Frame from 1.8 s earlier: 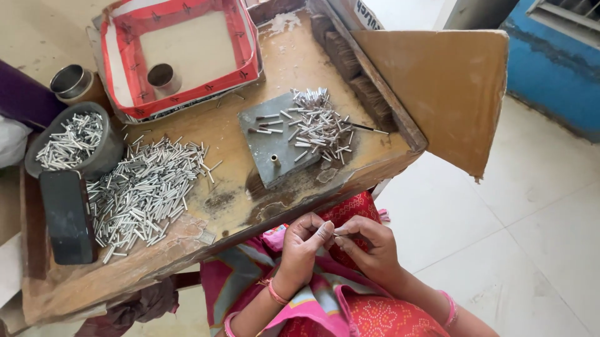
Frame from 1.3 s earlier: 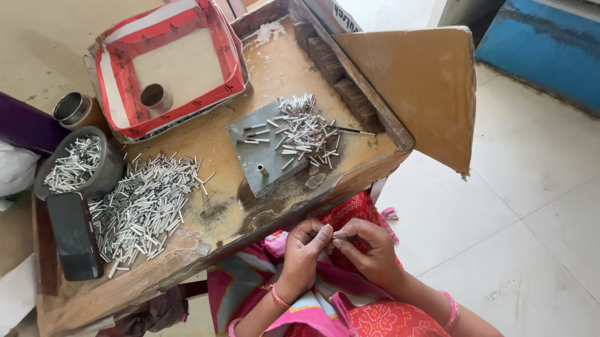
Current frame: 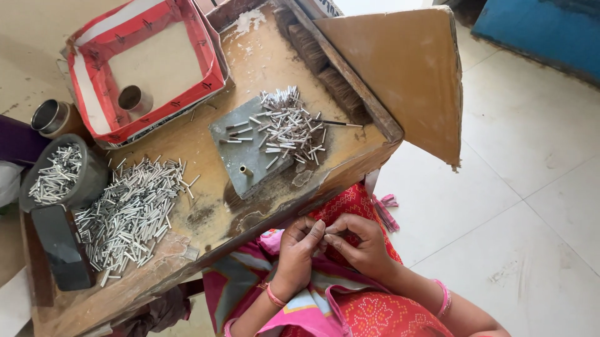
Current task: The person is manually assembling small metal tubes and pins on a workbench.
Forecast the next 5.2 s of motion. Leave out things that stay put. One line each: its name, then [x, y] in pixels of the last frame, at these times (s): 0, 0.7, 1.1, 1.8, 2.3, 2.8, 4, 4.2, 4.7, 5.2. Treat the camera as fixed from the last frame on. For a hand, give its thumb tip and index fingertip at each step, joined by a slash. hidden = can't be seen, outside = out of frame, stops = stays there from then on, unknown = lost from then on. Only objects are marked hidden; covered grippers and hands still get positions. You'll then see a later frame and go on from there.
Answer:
small metal tube with brown bristles: [327, 234] [327, 228] [321, 229] [310, 236] [291, 241] [285, 245] [288, 247] [295, 240] [302, 237] [303, 234]
left hand: [319, 225]/[320, 233] [322, 229]/[324, 233] [316, 229]/[315, 234] [300, 230]/[301, 242] [285, 240]/[283, 247] [280, 242]/[279, 250] [283, 245]/[278, 248] [289, 245]/[284, 241] [296, 246]/[296, 241] [299, 242]/[302, 239]
right hand: [330, 236]/[334, 233] [331, 233]/[331, 230] [327, 232]/[324, 228] [318, 239]/[316, 236] [298, 243]/[294, 237] [289, 247]/[287, 243] [304, 241]/[298, 239] [305, 245]/[304, 212] [310, 247]/[303, 217] [308, 250]/[297, 223]

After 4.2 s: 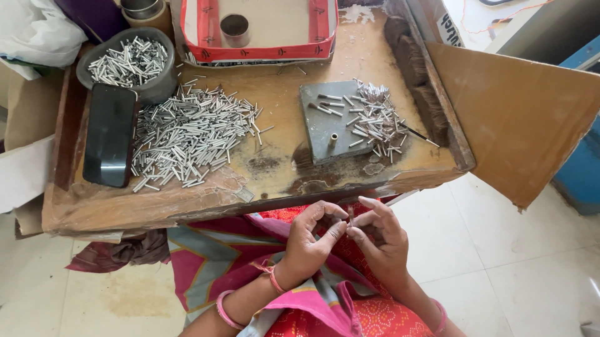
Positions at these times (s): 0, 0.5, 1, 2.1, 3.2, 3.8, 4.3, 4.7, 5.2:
left hand: [344, 224]/[342, 218] [348, 227]/[349, 223] [347, 226]/[350, 224] [338, 218]/[339, 220] [338, 221]/[340, 221] [347, 223]/[350, 221] [352, 232]/[350, 228] stops
right hand: [351, 230]/[364, 199] [351, 234]/[359, 204] [348, 237]/[352, 207] [340, 228]/[339, 206] [341, 228]/[342, 206] [350, 232]/[354, 226] [357, 228]/[360, 223] [360, 226]/[361, 221] [365, 225]/[367, 221]

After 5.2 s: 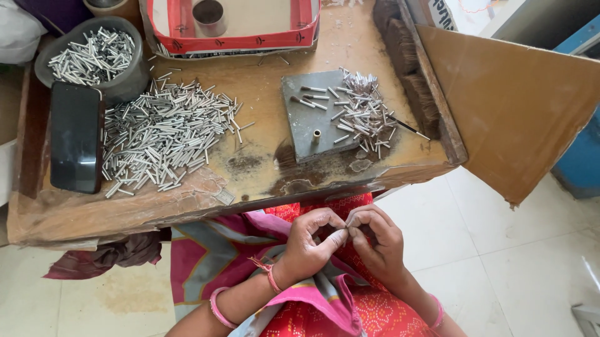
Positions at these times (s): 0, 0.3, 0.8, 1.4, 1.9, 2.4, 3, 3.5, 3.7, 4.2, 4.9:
small metal tube with brown bristles: [347, 227] [348, 230] [351, 231] [355, 230] [359, 231] [358, 230] [361, 230] [352, 230] [348, 227] [346, 229] [341, 226]
left hand: [344, 233]/[342, 232] [346, 233]/[344, 232] [349, 230]/[348, 231] [353, 229]/[353, 231] [354, 231]/[354, 233] [352, 229]/[351, 232] [355, 231]/[352, 230] [346, 231]/[344, 231] [342, 231]/[340, 233] [341, 235]/[341, 233] [335, 232]/[333, 231]
right hand: [354, 228]/[356, 225] [357, 229]/[357, 225] [360, 226]/[359, 224] [364, 225]/[363, 224] [368, 227]/[367, 227] [366, 226]/[366, 223] [368, 225]/[364, 224] [359, 220]/[355, 219] [362, 221]/[352, 215] [357, 232]/[353, 223] [355, 219]/[351, 220]

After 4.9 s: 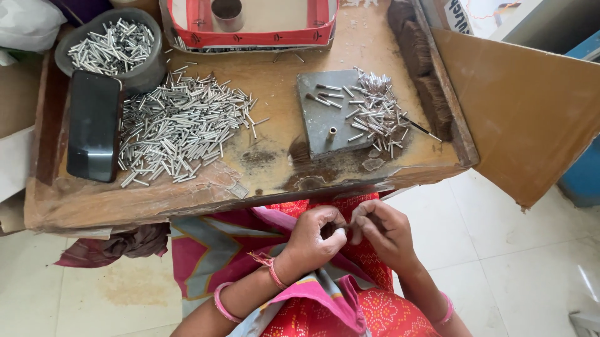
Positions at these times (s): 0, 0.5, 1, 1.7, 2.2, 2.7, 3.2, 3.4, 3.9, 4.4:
small metal tube with brown bristles: [348, 226] [340, 222] [299, 219] [304, 203] [310, 211] [351, 221] [360, 229] [357, 227] [354, 225] [357, 230]
left hand: [342, 231]/[340, 230] [332, 232]/[330, 230] [289, 230]/[287, 223] [302, 220]/[301, 207] [302, 222]/[300, 213] [341, 230]/[339, 225] [356, 236]/[355, 231] [350, 233]/[351, 217] [349, 230]/[344, 225] [355, 233]/[346, 232]
right hand: [362, 218]/[357, 219] [356, 206]/[354, 205] [311, 189]/[311, 185] [311, 185]/[310, 179] [327, 203]/[328, 186] [361, 225]/[363, 208] [364, 234]/[367, 224] [362, 231]/[367, 214] [364, 231]/[368, 223] [364, 231]/[369, 229]

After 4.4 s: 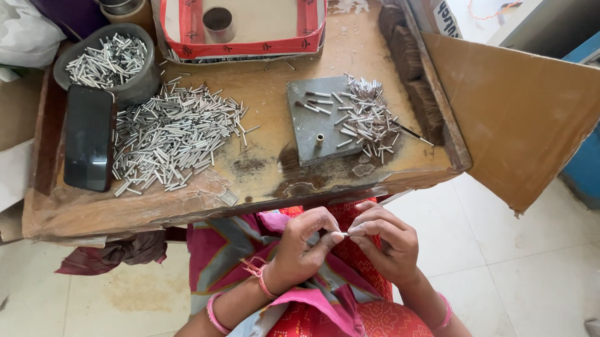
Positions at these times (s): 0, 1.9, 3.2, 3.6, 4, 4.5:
small metal tube with brown bristles: [344, 234] [403, 121] hidden hidden hidden hidden
tuft of loose brown bristles: [289, 158] [289, 158] hidden [295, 145] [292, 156] [298, 157]
left hand: [342, 237]/[334, 235] [394, 328]/[434, 309] [298, 169]/[297, 160] [265, 130]/[289, 124] [280, 153]/[281, 148] [290, 159]/[288, 155]
right hand: [351, 235]/[356, 233] [406, 130]/[409, 134] [316, 143]/[308, 132] [308, 156]/[301, 148] [300, 162]/[298, 151] [305, 154]/[302, 146]

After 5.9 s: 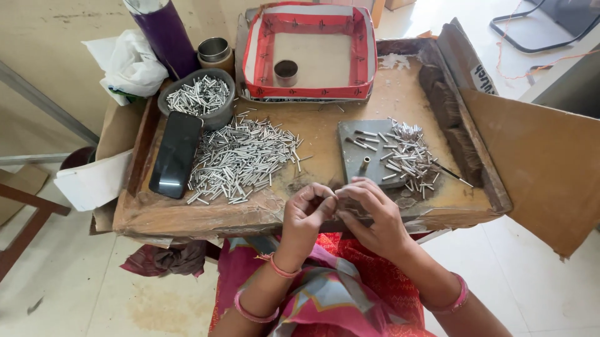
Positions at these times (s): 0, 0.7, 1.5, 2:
tuft of loose brown bristles: [336, 197] [363, 168] [357, 168] [352, 171]
left hand: [334, 200]/[333, 202] [368, 173]/[360, 167] [365, 171]/[360, 165] [365, 174]/[357, 162]
right hand: [343, 212]/[342, 193] [377, 161]/[375, 157] [372, 174]/[366, 151] [377, 172]/[378, 152]

